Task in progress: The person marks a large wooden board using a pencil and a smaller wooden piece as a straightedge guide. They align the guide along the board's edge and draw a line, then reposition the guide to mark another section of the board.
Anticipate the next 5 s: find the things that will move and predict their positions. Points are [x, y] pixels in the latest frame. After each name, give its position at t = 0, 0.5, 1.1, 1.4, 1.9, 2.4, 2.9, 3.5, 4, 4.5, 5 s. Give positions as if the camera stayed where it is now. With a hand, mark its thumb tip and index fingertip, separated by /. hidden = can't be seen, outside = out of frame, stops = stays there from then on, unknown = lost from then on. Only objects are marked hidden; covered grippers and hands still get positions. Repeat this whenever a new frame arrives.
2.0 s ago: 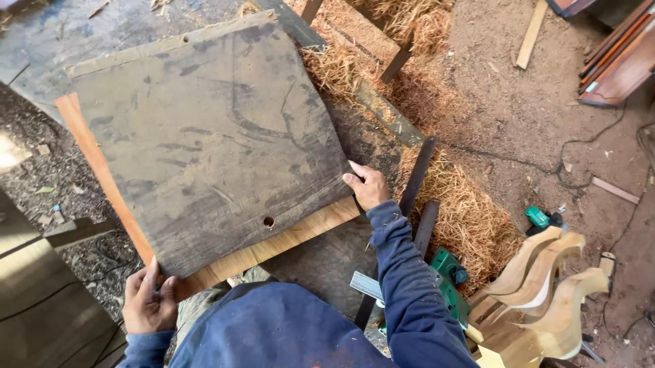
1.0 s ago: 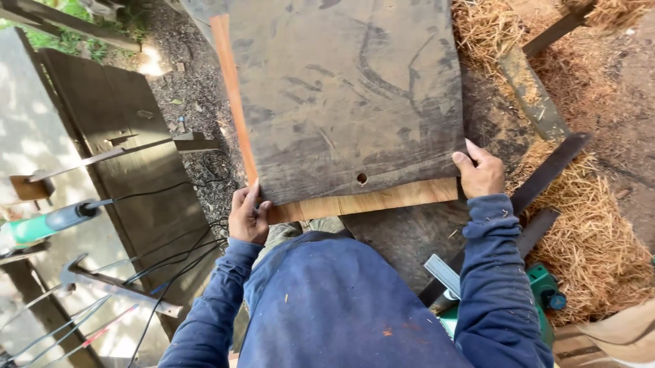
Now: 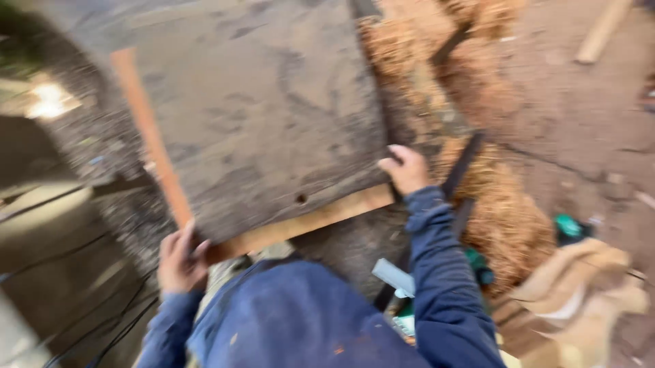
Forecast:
gray plywood template with a hole: [261, 118] [245, 120] [250, 120] [249, 116] [254, 123] [255, 113] [253, 114] [272, 121] [266, 121] [259, 120] [275, 119]
pencil: [191, 252] [185, 261] [182, 255] [183, 252] [289, 217] [358, 195] [348, 203] [330, 216] [270, 236] [312, 223] [238, 243]
left hand: [203, 245]/[190, 224] [201, 248]/[185, 227] [197, 245]/[182, 222] [197, 243]/[181, 220] [329, 278]/[329, 258] [339, 254]/[341, 242] [385, 225]/[391, 214] [327, 244]/[333, 220] [272, 261]/[274, 240] [311, 248]/[313, 228] [237, 265]/[239, 247]
right hand: [382, 162]/[389, 147] [377, 166]/[380, 153] [371, 166]/[354, 136] [319, 191]/[347, 130] [321, 152]/[312, 121] [309, 151]/[305, 116] [314, 160]/[307, 120] [331, 156]/[321, 118] [330, 191]/[318, 118] [328, 189]/[317, 120] [333, 191]/[322, 118]

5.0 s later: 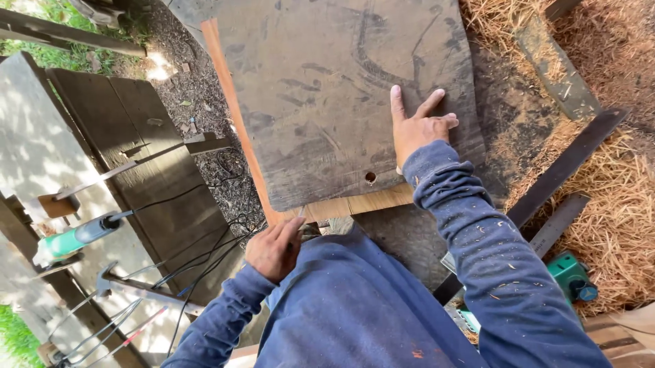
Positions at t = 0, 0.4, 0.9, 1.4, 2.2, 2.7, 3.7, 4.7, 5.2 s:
gray plywood template with a hole: [346, 87] [346, 87] [334, 83] [330, 83] [331, 93] [336, 88] [355, 53] [317, 37] [335, 51]
pencil: [302, 215] [287, 217] [354, 206] [449, 180] [348, 211] [277, 220] hidden hidden hidden
left hand: [300, 236]/[302, 218] [286, 237]/[287, 221] [345, 234]/[351, 214] [434, 226]/[446, 206] [342, 241]/[350, 216] [278, 243]/[278, 225] [243, 30]/outside [244, 110]/[217, 92] unknown
right hand: [403, 168]/[399, 85] [398, 169]/[397, 85] [402, 149]/[396, 85] [391, 131]/[390, 88] [400, 131]/[393, 91] [394, 171]/[391, 88] [435, 151]/[505, 128] [440, 170]/[453, 164] [414, 160]/[444, 143]

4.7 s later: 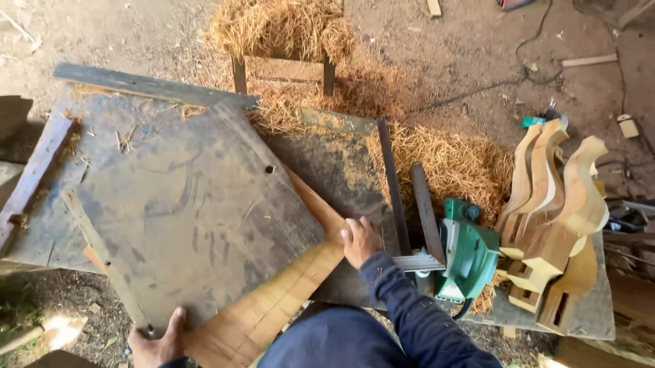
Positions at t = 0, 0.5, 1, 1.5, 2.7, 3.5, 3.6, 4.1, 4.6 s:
gray plywood template with a hole: [194, 220] [204, 228] [204, 230] [202, 232] [211, 236] [217, 240] [219, 239] stops
pencil: hidden hidden [83, 297] hidden [55, 280] [81, 225] [79, 229] [79, 233] [84, 235]
right hand: [344, 225]/[349, 214] [316, 239]/[325, 212] [317, 234]/[318, 213] [321, 249]/[332, 228] [339, 244]/[345, 234] [340, 252]/[345, 242] [340, 254]/[345, 243] [338, 258]/[343, 246] [338, 260]/[344, 247]

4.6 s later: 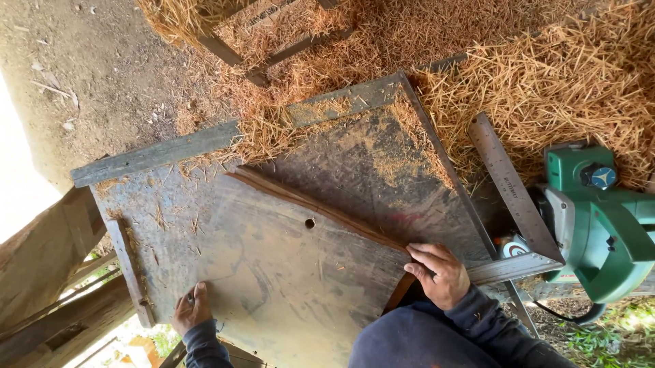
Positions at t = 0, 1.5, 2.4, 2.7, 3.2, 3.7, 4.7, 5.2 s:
pencil: [191, 300] [192, 298] [191, 308] [195, 303] [195, 323] [188, 329] [189, 336] [189, 335]
left hand: [202, 285]/[196, 288] [202, 285]/[196, 287] [203, 289]/[199, 292] [204, 288]/[200, 291] [203, 304]/[202, 322] [198, 306]/[204, 327] [201, 311]/[207, 334] [201, 313]/[204, 332]

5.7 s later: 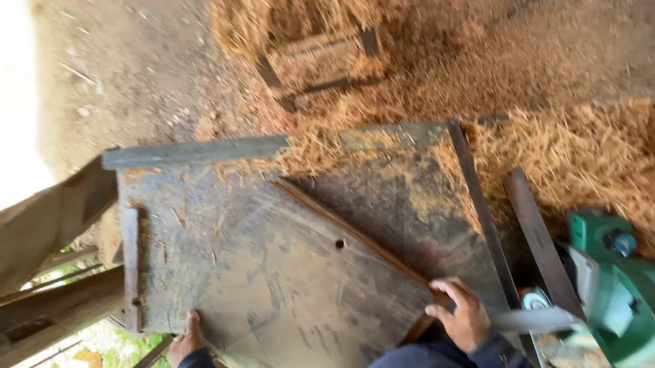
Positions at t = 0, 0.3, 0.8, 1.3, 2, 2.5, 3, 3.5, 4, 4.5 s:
pencil: [174, 334] [173, 327] [178, 326] [185, 327] [183, 325] [182, 327] [179, 327] [182, 331] stops
left hand: [193, 310]/[189, 329] [195, 306]/[187, 330] [200, 300]/[203, 323] [204, 310]/[203, 328] [203, 303]/[205, 326] [202, 305]/[202, 327] [199, 305]/[198, 326] [202, 310]/[197, 333] stops

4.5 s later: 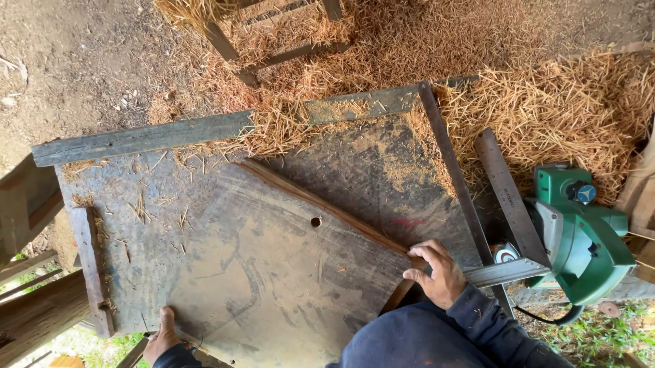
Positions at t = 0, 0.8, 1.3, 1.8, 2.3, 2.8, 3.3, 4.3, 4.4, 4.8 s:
gray plywood template with a hole: [279, 279] [277, 274] [277, 274] [275, 265] [275, 269] [271, 273] [273, 271] [278, 269] [276, 269] [268, 261]
pencil: [146, 332] [148, 323] [146, 322] [137, 320] [137, 317] [136, 319] [138, 317] hidden hidden hidden
left hand: [168, 306]/[169, 329] [164, 303]/[172, 324] [166, 295]/[171, 317] [159, 298]/[160, 319] [157, 291]/[156, 304] [157, 294]/[160, 312] [158, 293]/[157, 312] [168, 291]/[168, 312] [167, 297]/[165, 317] [168, 297]/[162, 304]
right hand: [403, 272]/[412, 252] [401, 269]/[412, 249] [400, 271]/[410, 251] [396, 269]/[406, 249] [397, 274]/[406, 255] [397, 270]/[406, 251] [398, 268]/[407, 250] [316, 310]/[298, 268] [311, 308]/[291, 260] [307, 290]/[286, 246]

